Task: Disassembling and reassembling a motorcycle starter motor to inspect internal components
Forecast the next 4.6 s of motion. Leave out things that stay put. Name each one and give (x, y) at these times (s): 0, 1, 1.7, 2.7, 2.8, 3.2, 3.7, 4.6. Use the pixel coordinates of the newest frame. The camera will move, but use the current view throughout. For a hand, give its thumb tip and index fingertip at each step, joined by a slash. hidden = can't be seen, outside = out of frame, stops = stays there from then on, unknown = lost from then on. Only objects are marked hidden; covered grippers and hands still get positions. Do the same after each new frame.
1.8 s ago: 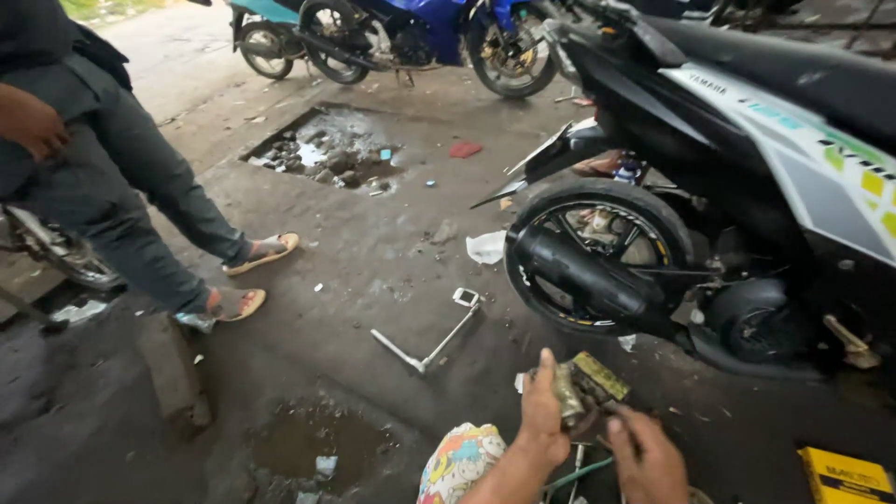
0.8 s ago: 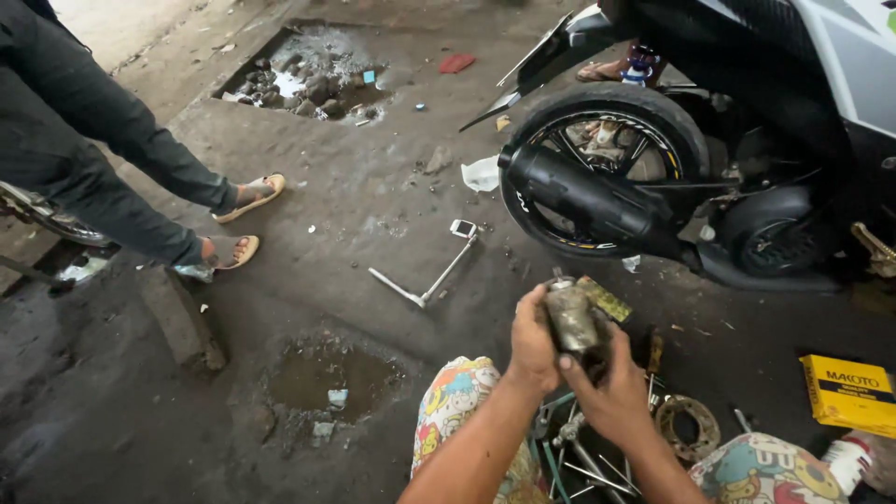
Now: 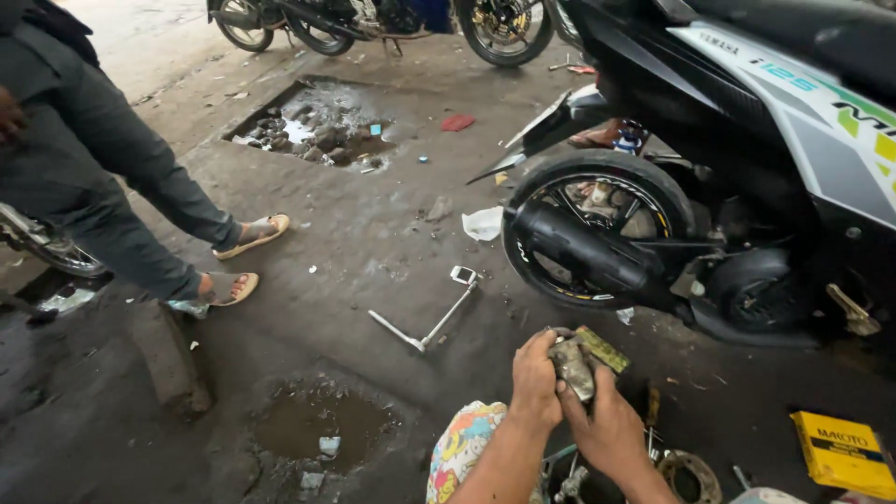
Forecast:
metal starter motor housing: (573, 367) (542, 362) (596, 375) (614, 382) (612, 382) (604, 381) (604, 380) (595, 376)
left hand: (557, 335)/(565, 335) (518, 324)/(534, 328) (580, 338)/(588, 347) (603, 346)/(615, 357) (599, 346)/(609, 355) (587, 348)/(595, 355) (588, 346)/(595, 356) (573, 341)/(583, 350)
right hand: (562, 388)/(587, 371) (556, 388)/(572, 370) (589, 395)/(599, 390) (603, 394)/(600, 391) (604, 393)/(600, 384) (599, 392)/(601, 387) (599, 391)/(599, 387) (590, 386)/(587, 391)

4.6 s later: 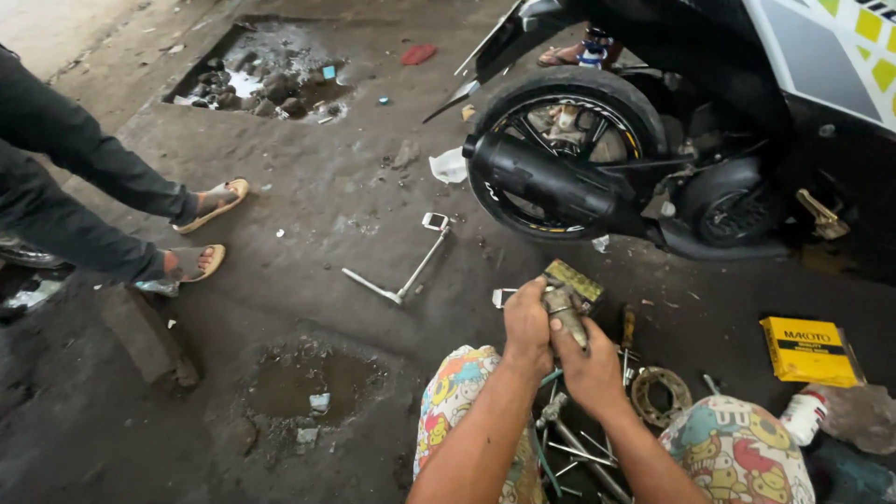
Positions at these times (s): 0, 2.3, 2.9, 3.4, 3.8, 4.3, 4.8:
metal starter motor housing: (564, 314) (495, 273) (561, 320) (573, 338) (571, 335) (583, 334) (578, 333)
copper-wound motor armature: hidden (514, 291) (579, 332) (593, 342) stops
left hand: (542, 281)/(552, 290) (463, 253)/(473, 260) (545, 266)/(558, 291) (581, 297)/(577, 302) (571, 300)/(571, 319) (590, 306)/(592, 313) (584, 306)/(563, 304)
right hand: (557, 325)/(557, 330) (540, 321)/(554, 304) (566, 342)/(575, 317) (590, 356)/(605, 330) (581, 352)/(593, 318) (596, 345)/(607, 336) (579, 367)/(601, 319)

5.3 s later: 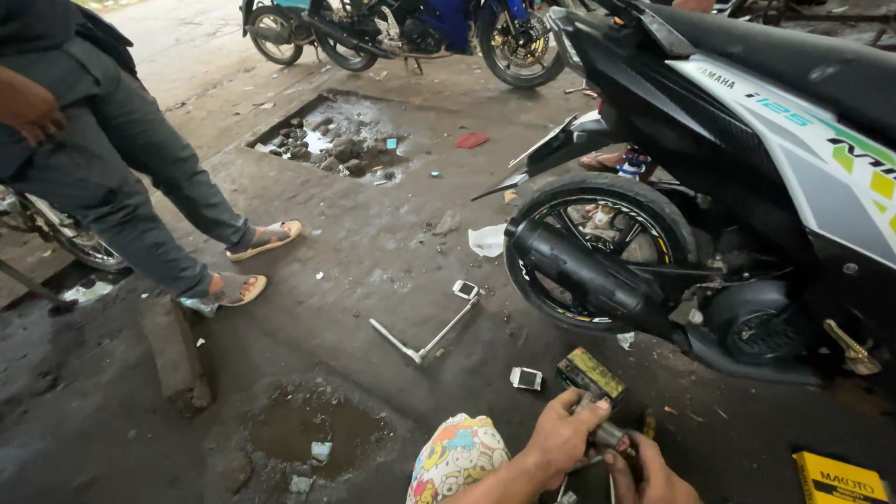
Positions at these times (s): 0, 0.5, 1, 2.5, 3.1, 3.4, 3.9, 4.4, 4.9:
metal starter motor housing: (595, 423) (593, 424) (594, 426) (562, 418) (546, 418) (540, 419) (545, 422) (543, 424) (539, 425)
copper-wound motor armature: (615, 438) (612, 439) (614, 441) (581, 411) (553, 412) (543, 414) (560, 425) (569, 431) (558, 436)
left hand: (604, 402)/(601, 409) (603, 399)/(577, 393) (606, 405)/(604, 411) (590, 430)/(574, 395) (582, 431)/(555, 392) (574, 434)/(551, 394) (582, 434)/(554, 394) (577, 441)/(542, 394) (579, 441)/(533, 399)
right hand: (612, 451)/(623, 433) (599, 463)/(618, 418) (604, 456)/(622, 425) (602, 451)/(611, 396) (594, 481)/(595, 415) (576, 490)/(580, 426) (587, 484)/(598, 424) (593, 480)/(603, 431) (588, 489)/(593, 444)

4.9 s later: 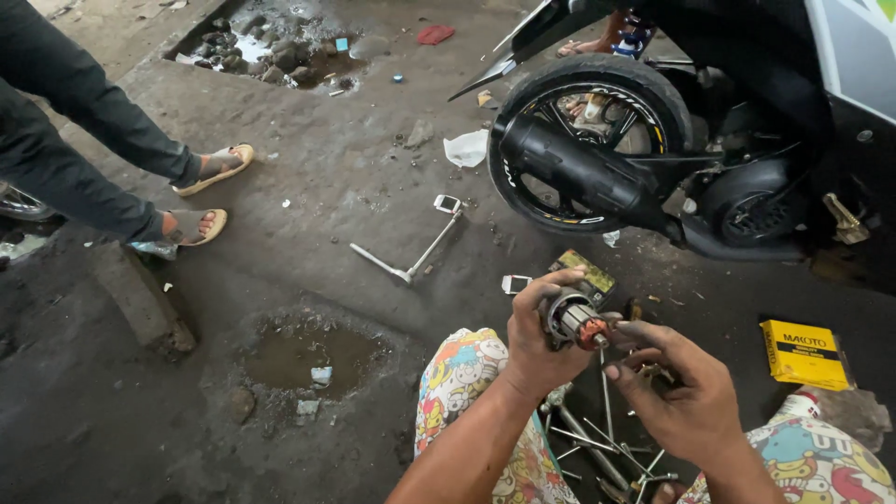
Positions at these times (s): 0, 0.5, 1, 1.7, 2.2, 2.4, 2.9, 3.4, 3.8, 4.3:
metal starter motor housing: (563, 316) (571, 316) (572, 318) (566, 317) (566, 316) (582, 323) (590, 326) (579, 318) stops
copper-wound motor armature: (584, 325) (597, 319) (595, 317) (567, 307) (571, 297) (603, 321) (631, 334) (685, 343) stops
left hand: (604, 327)/(558, 291) (606, 330)/(575, 287) (608, 340)/(572, 290) (609, 328)/(572, 288) (606, 322)/(581, 294) (619, 346)/(593, 295) (611, 350)/(597, 301) (608, 336)/(587, 290) stops
right hand: (612, 370)/(616, 328) (619, 356)/(632, 319) (598, 353)/(603, 294) (586, 368)/(596, 298) (587, 364)/(603, 295) (589, 349)/(607, 292) (623, 361)/(630, 314) (679, 365)/(685, 329) (684, 363)/(688, 332) (687, 362)/(689, 332)

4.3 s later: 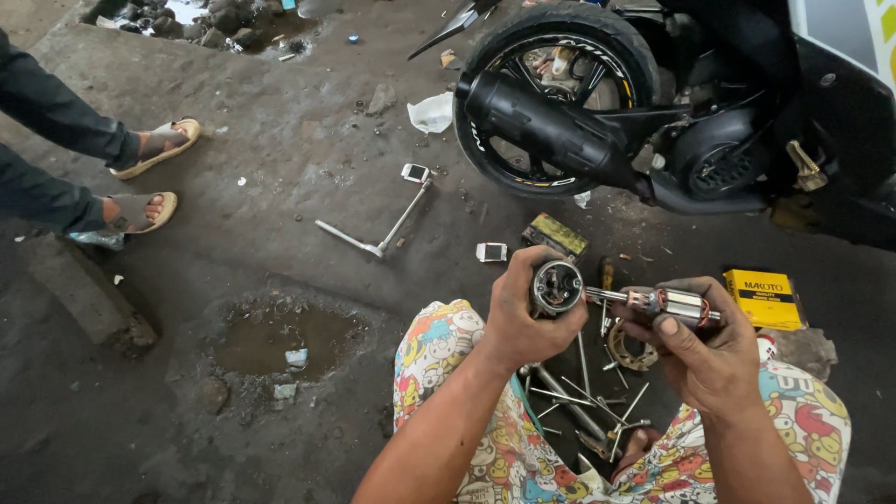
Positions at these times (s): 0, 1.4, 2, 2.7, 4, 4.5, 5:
metal starter motor housing: (557, 287) (563, 289) (569, 292) (571, 292) (577, 288) (570, 288) (563, 288)
copper-wound motor armature: (669, 305) (692, 307) (695, 303) (686, 311) (611, 277) hidden hidden
right hand: (664, 324)/(666, 293) (686, 328)/(694, 298) (696, 325)/(712, 293) (701, 306)/(693, 284) (586, 283)/(606, 285) unknown

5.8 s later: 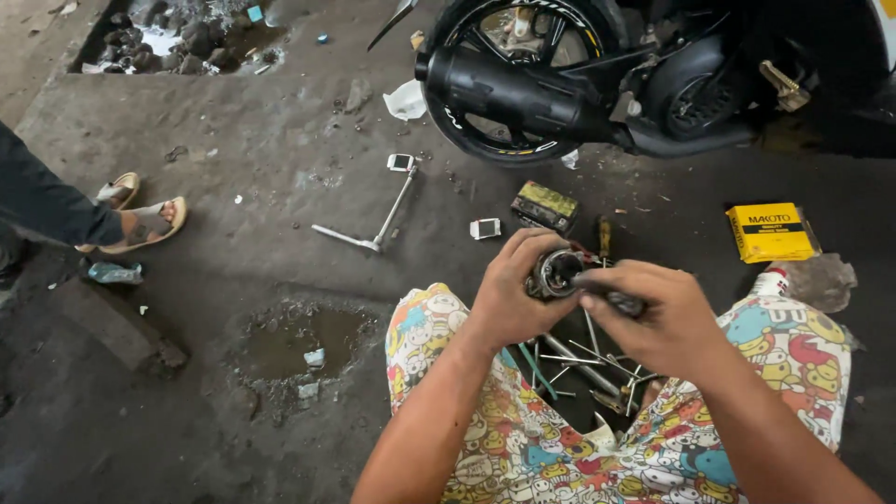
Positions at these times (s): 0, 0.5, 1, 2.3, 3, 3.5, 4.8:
metal starter motor housing: (556, 273) (553, 281) (557, 281) (548, 268) (522, 269) (518, 239) (492, 223)
copper-wound motor armature: (616, 297) (588, 292) (599, 288) (605, 251) (634, 255) (602, 327) (643, 305)
left hand: (581, 293)/(568, 244) (572, 300)/(573, 253) (575, 297)/(570, 256) (572, 283)/(548, 236) (523, 246)/(534, 239) (522, 222)/(527, 219) (495, 205)/(499, 204)
right hand: (579, 299)/(575, 281) (580, 303)/(570, 280) (580, 297)/(582, 295) (560, 247)/(566, 241) (616, 262)/(621, 253) (586, 330)/(595, 326) (633, 310)/(653, 309)

